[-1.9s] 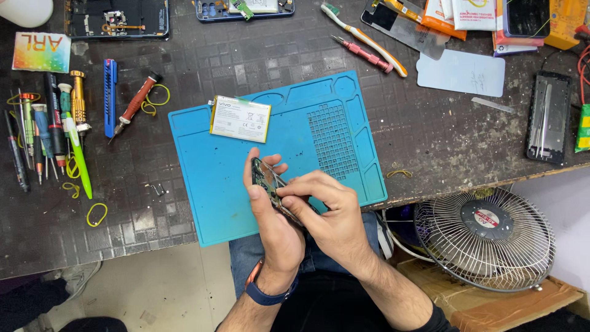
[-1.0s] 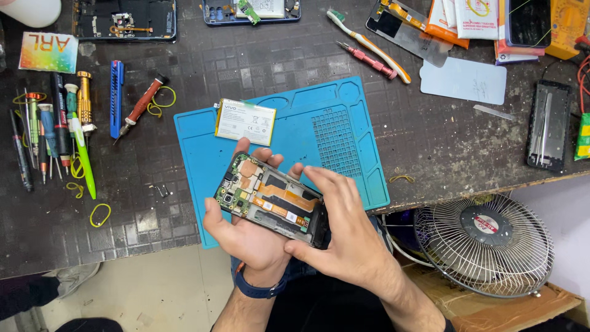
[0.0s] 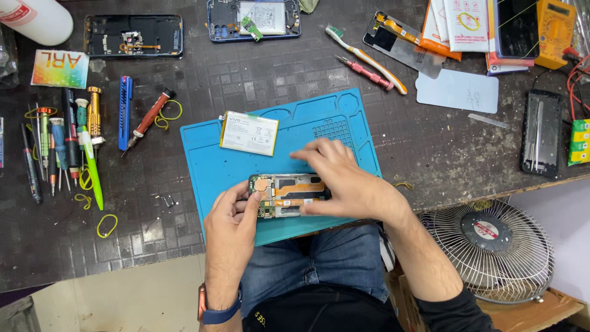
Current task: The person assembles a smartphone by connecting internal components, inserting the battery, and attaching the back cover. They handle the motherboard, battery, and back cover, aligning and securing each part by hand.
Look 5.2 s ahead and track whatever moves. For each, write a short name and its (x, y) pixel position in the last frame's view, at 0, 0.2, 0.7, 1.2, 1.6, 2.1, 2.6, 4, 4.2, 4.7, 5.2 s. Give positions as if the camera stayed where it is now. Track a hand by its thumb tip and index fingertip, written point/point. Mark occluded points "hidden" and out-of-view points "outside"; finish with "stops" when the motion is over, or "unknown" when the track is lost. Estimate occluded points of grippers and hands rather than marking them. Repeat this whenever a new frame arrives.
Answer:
white Vivo phone battery: (249, 133) (251, 134) (259, 122) (377, 140) (402, 184) (350, 251) stops
left hand: (258, 193)/(251, 181) (259, 195)/(247, 182) (260, 195)/(245, 181) (266, 195)/(242, 184) (332, 202)/(308, 183) (327, 195)/(321, 178) (329, 187)/(321, 184) (322, 188)/(321, 181) (320, 191)/(321, 181) (324, 203)/(324, 183) (330, 198)/(319, 180)
right hand: (305, 207)/(295, 153) (277, 146)/(278, 120) (271, 106)/(275, 100) (398, 123)/(398, 120) (407, 162)/(395, 151) (354, 229)/(337, 192) (354, 233)/(338, 195) (353, 232)/(338, 194) (354, 231)/(338, 193) (355, 230)/(339, 193) (358, 228)/(342, 193)

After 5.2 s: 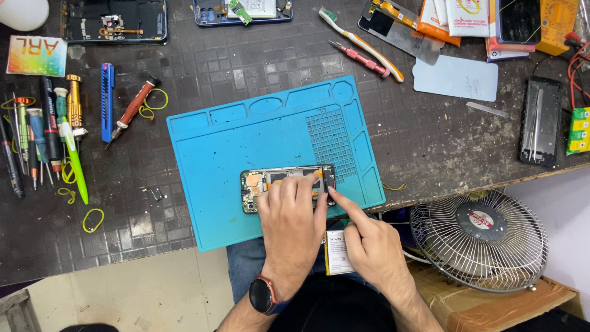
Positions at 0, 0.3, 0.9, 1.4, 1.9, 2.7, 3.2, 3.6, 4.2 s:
white Vivo phone battery: (344, 252) (383, 239) (289, 170) (296, 164) (297, 183) (295, 190) stops
left hand: (323, 195)/(312, 177) (324, 206)/(323, 187) (323, 220)/(324, 193) (335, 224)/(326, 197) (339, 231)/(325, 207) (335, 229)/(326, 211) (332, 229)/(325, 210) (330, 230)/(324, 212) (332, 237)/(314, 209)
right hand: (352, 225)/(336, 189) (386, 217)/(366, 207) (301, 161)/(298, 151) (304, 156)/(296, 144) (302, 170)/(292, 162) (300, 174)/(292, 170) (300, 173)/(291, 169) (303, 174)/(299, 169) (300, 175)/(305, 172)

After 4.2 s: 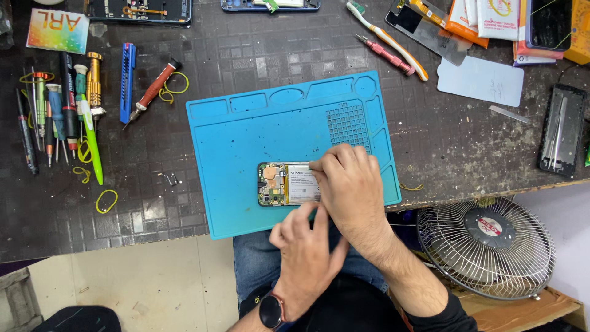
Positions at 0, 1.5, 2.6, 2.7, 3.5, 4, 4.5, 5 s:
left hand: (342, 234)/(326, 206) (292, 164)/(293, 158) (313, 213)/(309, 198) (309, 211)/(308, 198) (307, 211)/(305, 204) (296, 205)/(279, 186) (288, 202)/(273, 175) (288, 202)/(276, 177)
right hand: (315, 170)/(321, 168) (320, 170)/(321, 166) (315, 176)/(314, 166) (314, 186)/(309, 168) (304, 194)/(284, 173) (323, 200)/(318, 170) (320, 213)/(316, 160) (319, 211)/(315, 158)

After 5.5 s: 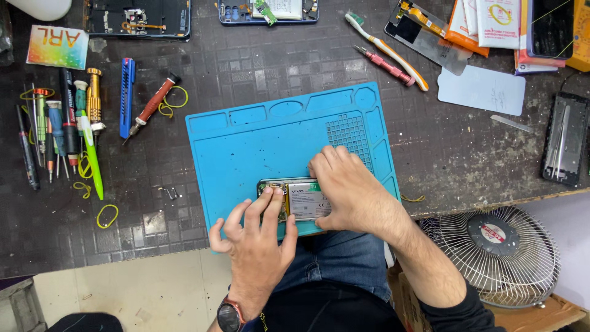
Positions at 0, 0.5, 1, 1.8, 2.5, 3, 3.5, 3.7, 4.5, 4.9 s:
opened smartphone body: (302, 199) (301, 200) (299, 203) (298, 231) (300, 244) (271, 195) (280, 190) stops
white Vivo phone battery: (311, 201) (310, 200) (308, 204) (315, 237) (319, 249) hidden hidden hidden hidden hidden
left hand: (290, 218)/(277, 191) (283, 218)/(270, 195) (278, 202)/(254, 177) (261, 225)/(283, 178) (286, 242)/(279, 251) (245, 191)/(255, 182) (269, 170)/(282, 176) (274, 168)/(283, 176) stops
right hand: (323, 220)/(317, 174) (322, 219)/(308, 172) (321, 220)/(306, 177) (331, 272)/(309, 185) (342, 283)/(307, 190) (309, 236)/(304, 188) (300, 191)/(294, 186) (301, 189)/(297, 185) stops

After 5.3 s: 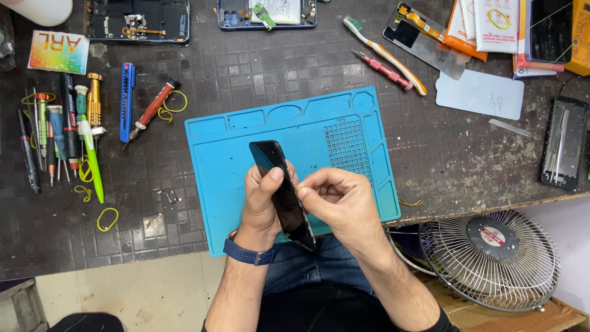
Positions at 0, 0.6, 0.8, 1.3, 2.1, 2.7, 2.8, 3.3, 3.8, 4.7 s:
opened smartphone body: (283, 195) (284, 194) (283, 194) (284, 196) (284, 196) (280, 189) (276, 184) (281, 177) (284, 179) (282, 185)
left hand: (279, 171)/(287, 177) (280, 171)/(289, 176) (280, 171)/(289, 177) (280, 171)/(289, 178) (280, 171)/(289, 177) (274, 164)/(285, 170) (271, 161)/(282, 165) (256, 161)/(279, 152) (254, 162)/(280, 158) (268, 170)/(287, 128)
right hand: (302, 190)/(300, 189) (302, 191)/(300, 188) (302, 191)/(300, 188) (302, 191)/(301, 190) (303, 191)/(301, 189) (301, 193)/(299, 184) (296, 203)/(297, 185) (299, 197)/(304, 182) (300, 197)/(306, 183) (289, 237)/(288, 212)

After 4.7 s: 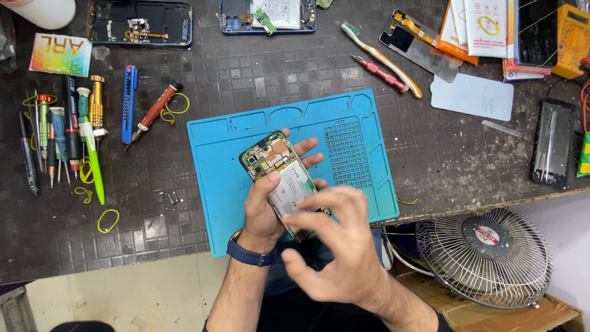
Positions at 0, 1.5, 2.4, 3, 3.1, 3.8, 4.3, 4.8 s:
opened smartphone body: (286, 185) (301, 196) (298, 194) (302, 201) (299, 206) (286, 232) (289, 231) (290, 228)
white Vivo phone battery: (294, 193) (307, 206) (305, 202) (312, 205) (308, 213) (291, 238) stops
dark phone back cover: (140, 23) (140, 23) (140, 23) (140, 23) (140, 23) (132, 22) (146, 35) (142, 39)
left hand: (273, 170)/(290, 130) (293, 163)/(318, 163) (281, 165)/(302, 153) (281, 194)/(286, 184) (276, 193)/(280, 182) (267, 201)/(279, 194) (271, 200)/(282, 196) (273, 199)/(283, 193)
right hand: (294, 235)/(294, 209) (293, 144)/(296, 138) (321, 217)/(327, 187) (332, 202)/(321, 179) (324, 198)/(314, 169) (174, 55)/outside (194, 74)/(194, 2) (199, 89)/(194, 16)

